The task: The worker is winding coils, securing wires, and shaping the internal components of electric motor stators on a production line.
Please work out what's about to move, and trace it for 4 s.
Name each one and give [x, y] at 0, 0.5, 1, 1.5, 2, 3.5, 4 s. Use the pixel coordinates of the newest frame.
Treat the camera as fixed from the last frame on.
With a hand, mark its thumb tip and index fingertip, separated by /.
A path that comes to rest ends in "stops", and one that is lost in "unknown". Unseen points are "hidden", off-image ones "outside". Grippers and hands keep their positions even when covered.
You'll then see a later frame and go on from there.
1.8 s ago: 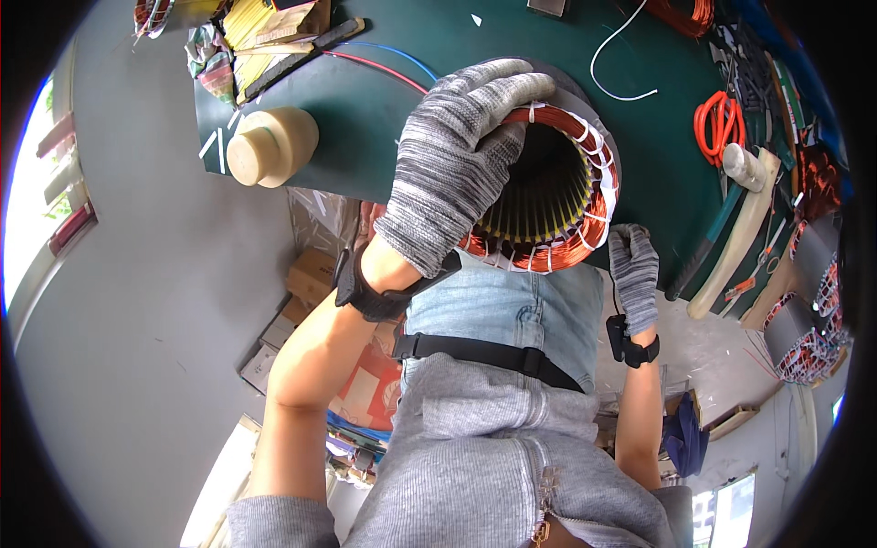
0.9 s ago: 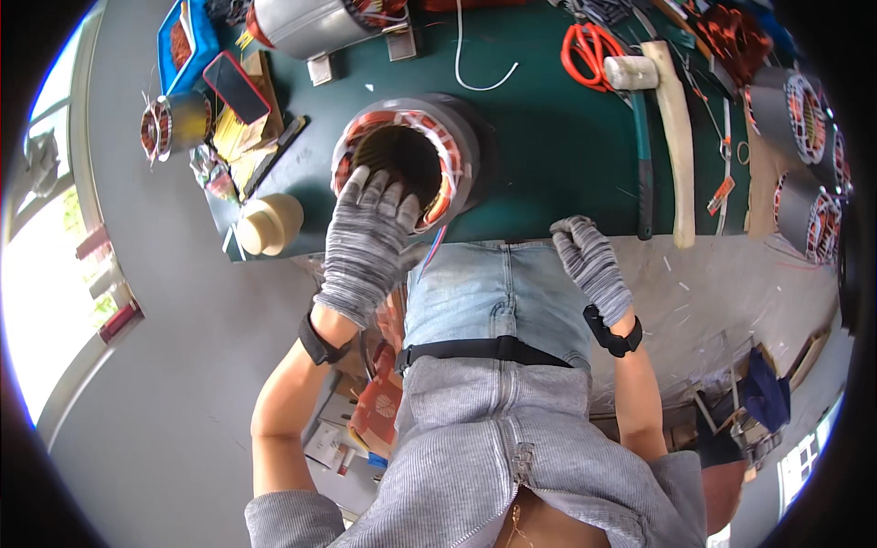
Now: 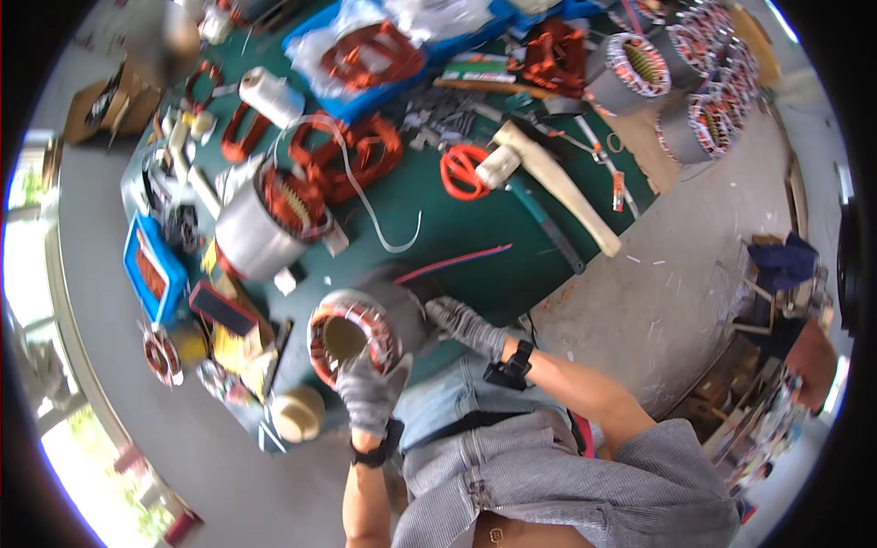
laced stator with red and blue leads: [363, 333] [381, 353] [635, 284] [675, 202] [658, 183] [625, 158] [652, 138]
left hand: [408, 359]/[387, 353] [358, 391]/[353, 371] [618, 310]/[608, 308] [639, 150]/[644, 177] [625, 148]/[616, 142] [643, 204]/[642, 177] [651, 164]/[643, 129]
right hand: [433, 318]/[422, 310] [425, 372]/[407, 355] [676, 315]/[651, 290] [696, 222]/[689, 224] [668, 204]/[668, 201] [653, 187]/[654, 170] [690, 122]/[684, 106]

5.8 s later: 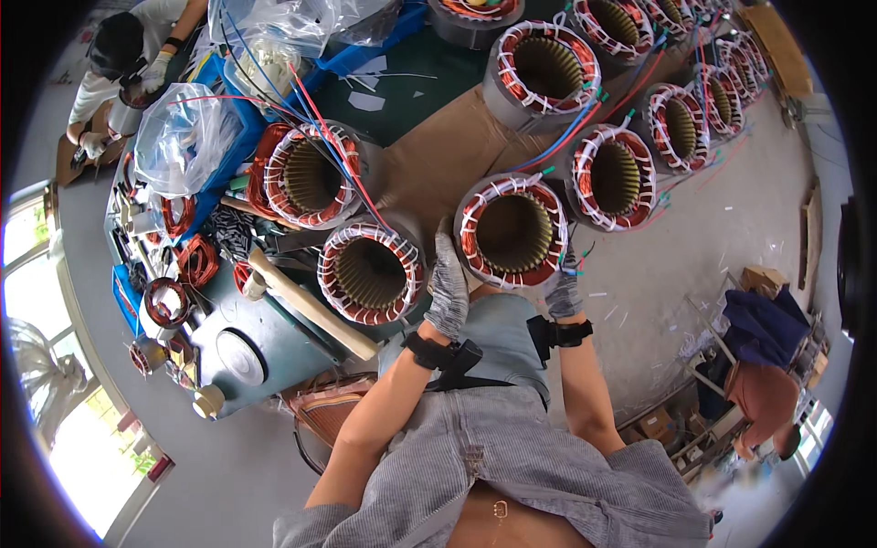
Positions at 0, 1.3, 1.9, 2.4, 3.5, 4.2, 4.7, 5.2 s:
laced stator with green-tipped leads: [511, 230] [505, 366] [314, 408] [241, 381] [216, 372] stops
white lacing string: [209, 305] [209, 305] [209, 305] [209, 305] [209, 305] [209, 305] [195, 283] [127, 278]
left hand: [440, 228]/[463, 213] [460, 310]/[460, 304] [274, 385]/[288, 380] [222, 383]/[230, 369] [73, 430]/[76, 413] [131, 412]/[130, 392] [148, 293]/[152, 281] [128, 312]/[134, 309]

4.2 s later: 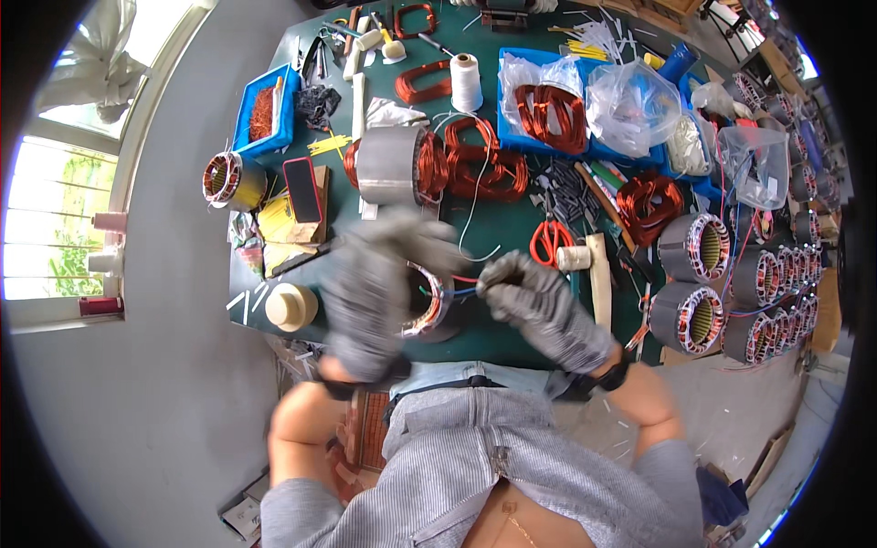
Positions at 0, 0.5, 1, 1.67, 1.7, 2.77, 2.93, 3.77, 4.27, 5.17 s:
white lacing string: [470, 212] [476, 187] [460, 94] [384, 94] [375, 99] [198, 238] [249, 303] [586, 382] [501, 306] [487, 268]
white thread spool: [466, 84] [466, 84] [466, 84] [474, 82] [472, 83] [479, 114] [480, 109] [485, 86] stops
left hand: [402, 246]/[423, 211] [450, 135]/[458, 132] [427, 118]/[443, 127] [303, 183]/[315, 178] [283, 195]/[295, 188] [127, 417]/[123, 406] [150, 454]/[147, 447] [212, 447]/[200, 442] [497, 327]/[496, 312] [454, 290]/[462, 290]
right hand: [506, 284]/[493, 277] [479, 168]/[478, 164] [500, 76]/[504, 68] outside outside outside unknown

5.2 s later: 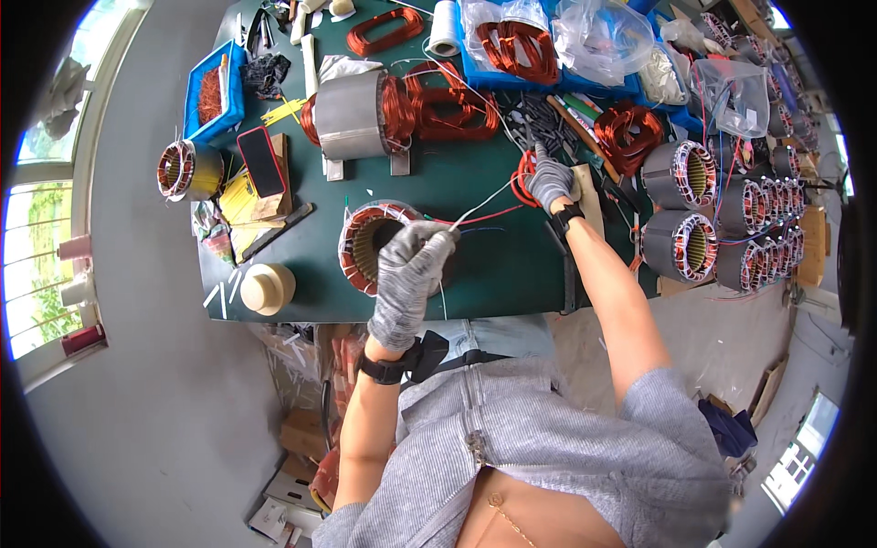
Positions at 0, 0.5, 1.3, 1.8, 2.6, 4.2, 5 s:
white lacing string: [473, 210] [466, 174] [526, 192] [508, 256] [503, 244] [473, 269] [418, 285]
red-handled scissors: [526, 175] [566, 161] [565, 261] [576, 252] [584, 263] stops
pale wooden handle: [589, 203] [589, 203] [589, 203] [589, 203] [600, 125] [590, 121] [590, 121]
left hand: [442, 236]/[450, 236] [401, 182]/[410, 174] [521, 193]/[527, 194] [496, 185]/[500, 169] [498, 248]/[500, 241] [458, 279]/[461, 272] [413, 298]/[420, 296]
right hand: [524, 178]/[541, 146] [565, 167]/[565, 140] [578, 249]/[537, 259] [576, 234]/[563, 234] [604, 187]/[620, 171] [485, 270]/[478, 260] [433, 289]/[427, 274]

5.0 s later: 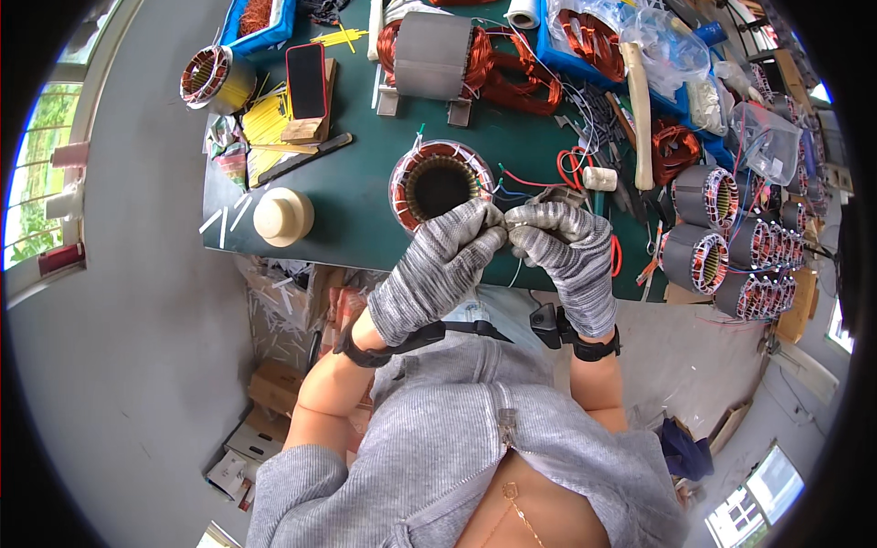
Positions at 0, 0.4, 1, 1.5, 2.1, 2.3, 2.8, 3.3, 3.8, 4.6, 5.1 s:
white lacing string: [504, 225] [511, 259] [484, 333] [592, 361] [592, 339] [590, 343] [596, 335] [601, 334] [567, 332] [636, 356] [592, 392]
orange lighter: [647, 273] [647, 273] [647, 273] [647, 273] [647, 273] [647, 273] [647, 273] [647, 273] [644, 253] [645, 375] [611, 409]
left hand: [497, 237]/[504, 237] [504, 253]/[521, 245] [159, 315]/[163, 293] [451, 359]/[459, 342] [590, 350]/[584, 346] [587, 350]/[586, 342] [591, 347]/[591, 335] [589, 344]/[598, 340] [541, 332]/[543, 324] [635, 369]/[638, 340] [590, 394]/[591, 391]
right hand: [520, 231]/[513, 216] [546, 229]/[533, 215] [712, 318]/[711, 313] [647, 333]/[647, 321] [595, 352]/[599, 346] [601, 340]/[600, 335] [602, 332]/[595, 327] [601, 343]/[604, 326] [634, 249]/[637, 249] [621, 376]/[623, 361] [598, 402]/[594, 392]

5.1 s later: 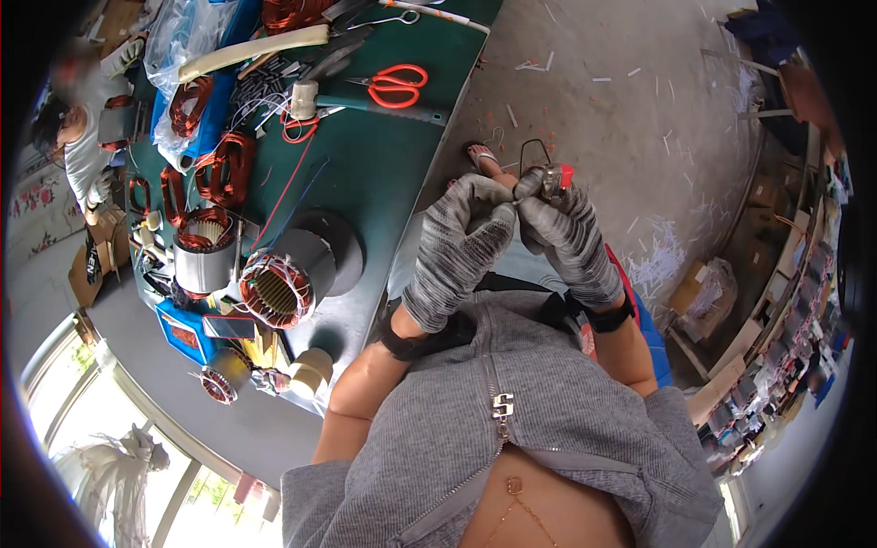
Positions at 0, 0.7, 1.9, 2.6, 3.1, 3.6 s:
white lacing string: [513, 203] [526, 206] [497, 151] [357, 204] [433, 175] [521, 65]
orange lighter: [556, 181] [542, 217] [535, 131] hidden hidden hidden
chair with red patterned cushion: [439, 400] [439, 400] [439, 400] [439, 400] [522, 333] [512, 347]
left hand: [509, 211]/[511, 202] [519, 219]/[522, 203] [486, 171]/[490, 163] [298, 192]/[280, 164] [503, 285]/[497, 312] [555, 290]/[551, 288]
right hand: [536, 198]/[524, 192] [532, 232]/[525, 193] [540, 126]/[518, 159] [324, 184]/[308, 170] [410, 68]/[401, 72] [544, 50]/[551, 47]

